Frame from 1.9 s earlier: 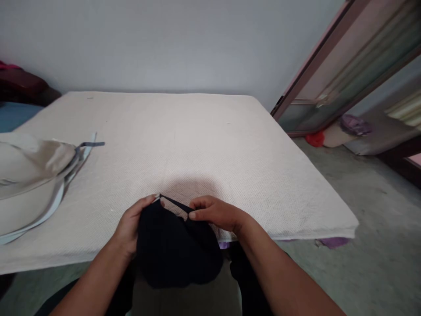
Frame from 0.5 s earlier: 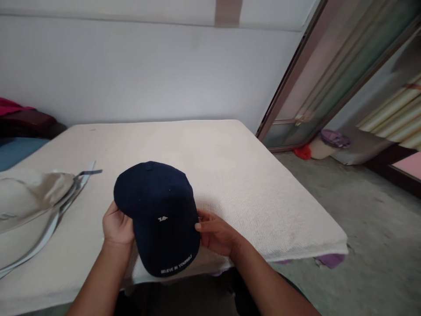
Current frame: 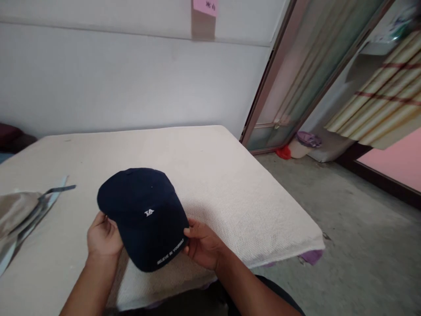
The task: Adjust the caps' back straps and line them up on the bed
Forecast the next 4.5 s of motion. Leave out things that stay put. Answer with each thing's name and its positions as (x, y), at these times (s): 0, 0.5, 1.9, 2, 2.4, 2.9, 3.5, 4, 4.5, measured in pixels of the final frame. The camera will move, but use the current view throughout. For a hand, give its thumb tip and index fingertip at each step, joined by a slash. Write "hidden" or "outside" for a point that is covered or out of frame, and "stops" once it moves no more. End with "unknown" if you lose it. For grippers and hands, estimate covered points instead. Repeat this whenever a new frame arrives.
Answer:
navy baseball cap: (143, 214) (227, 143) (225, 153) stops
beige baseball cap: (14, 216) (14, 216) (14, 216) (14, 216) (14, 216) hidden outside outside (107, 271)
right hand: (184, 232)/(178, 221) (236, 164)/(239, 159) (190, 208)/(194, 204) (184, 211)/(188, 206) (158, 210)/(161, 207) (154, 211)/(154, 210) (138, 222)/(138, 224) unknown

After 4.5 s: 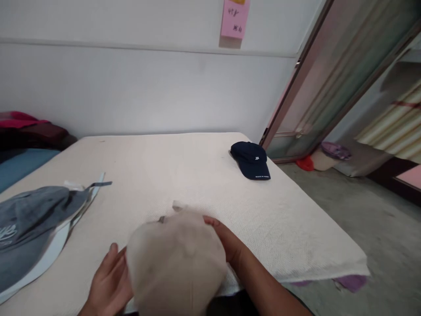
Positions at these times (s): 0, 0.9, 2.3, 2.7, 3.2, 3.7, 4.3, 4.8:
beige baseball cap: (178, 262) (174, 297) (176, 310) (177, 310) (176, 313) (177, 315) outside outside
left hand: (122, 245)/(140, 247) (162, 263)/(173, 249) (166, 267)/(171, 263) (166, 263)/(173, 259) (164, 265)/(170, 258) (164, 266)/(169, 257) (167, 268)/(173, 264) (170, 270)/(177, 265)

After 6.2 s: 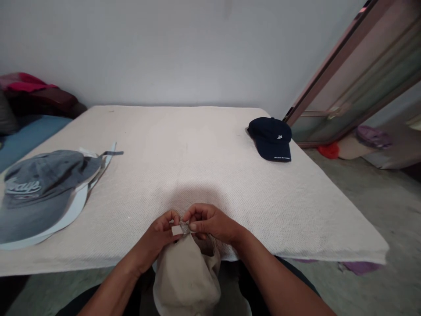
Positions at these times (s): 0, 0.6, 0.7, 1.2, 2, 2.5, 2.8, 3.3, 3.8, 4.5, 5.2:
left hand: (185, 231)/(176, 227) (188, 234)/(176, 229) (186, 237)/(180, 229) (180, 228)/(179, 231) (178, 230)/(180, 231) (182, 235)/(180, 235) (181, 234)/(179, 234) (180, 231)/(179, 234) (180, 236)/(180, 237) (183, 236)/(181, 235) (179, 245)/(175, 241)
right hand: (191, 227)/(186, 222) (194, 226)/(189, 219) (195, 226)/(189, 219) (194, 225)/(189, 222) (192, 229)/(197, 232) (194, 227)/(199, 231) (192, 231)/(195, 234) (195, 229)/(194, 231) (195, 238)/(194, 234) (192, 243)/(196, 240) (193, 240)/(195, 239)

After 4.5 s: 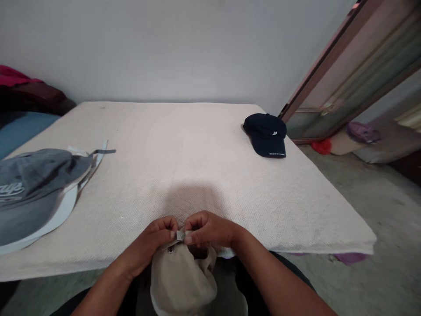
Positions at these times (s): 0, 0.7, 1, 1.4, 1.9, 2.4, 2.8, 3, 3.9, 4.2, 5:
left hand: (178, 235)/(175, 235) (173, 245)/(169, 241) (176, 242)/(171, 239) (179, 240)/(173, 239) (180, 244)/(175, 238) (178, 245)/(174, 239) (177, 244)/(173, 239) (181, 243)/(173, 239) (174, 242)/(173, 237) (179, 241)/(175, 238) (182, 238)/(177, 237)
right hand: (186, 242)/(191, 239) (188, 239)/(189, 238) (187, 239)/(190, 238) (190, 239)/(191, 238) (187, 239)/(191, 239) (189, 238)/(190, 239) (187, 240)/(191, 238) (183, 239)/(191, 238) (190, 237)/(190, 233) (188, 236)/(189, 231) (186, 238)/(184, 230)

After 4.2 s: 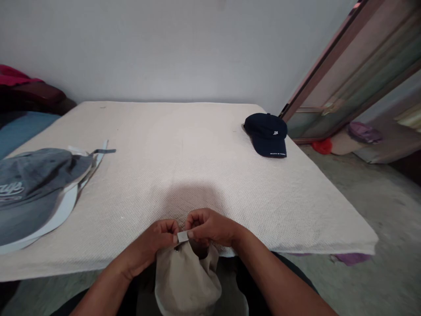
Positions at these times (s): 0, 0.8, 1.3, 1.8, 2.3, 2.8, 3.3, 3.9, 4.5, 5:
beige baseball cap: (187, 276) (187, 278) (186, 280) (187, 281) (186, 280) (186, 279) (187, 279) (189, 274) (196, 275) (198, 254)
left hand: (179, 241)/(175, 238) (183, 238)/(177, 237) (183, 238)/(176, 239) (186, 242)/(177, 241) (182, 248)/(176, 242) (180, 238)/(172, 241) (184, 236)/(174, 239) (180, 222)/(182, 231) (185, 221)/(184, 231) (171, 200)/(177, 201)
right hand: (189, 237)/(189, 231) (187, 238)/(185, 230) (185, 242)/(187, 236) (186, 246)/(187, 238) (186, 245)/(187, 237) (186, 246)/(188, 238) (184, 246)/(187, 237) (191, 230)/(194, 232) (194, 224)/(197, 226) (211, 198)/(209, 205)

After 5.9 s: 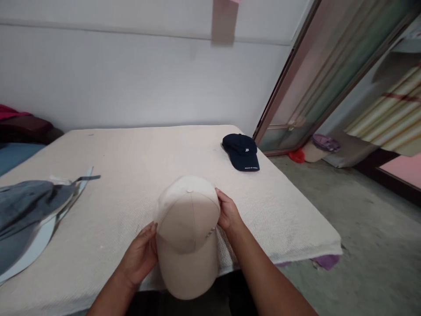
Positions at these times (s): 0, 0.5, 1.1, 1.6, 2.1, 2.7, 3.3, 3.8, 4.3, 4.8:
beige baseball cap: (188, 233) (166, 204) (190, 165) (211, 149) (210, 150) stops
gray baseball cap with white lettering: (23, 218) (23, 218) (23, 218) (23, 218) (23, 218) (23, 218) (23, 218) (23, 218) outside outside
left hand: (160, 224)/(164, 220) (144, 202)/(146, 190) (155, 193)/(164, 191) (168, 198)/(174, 196) (165, 205)/(169, 202) (139, 213)/(135, 212) (44, 254)/(33, 255) outside outside (40, 230)/(44, 227)
right hand: (213, 190)/(211, 190) (200, 206)/(192, 205) (215, 187)/(209, 182) (220, 160)/(223, 159) (221, 160)/(224, 162) (214, 185)/(217, 181) (155, 230)/(152, 227) (150, 227)/(146, 223) stops

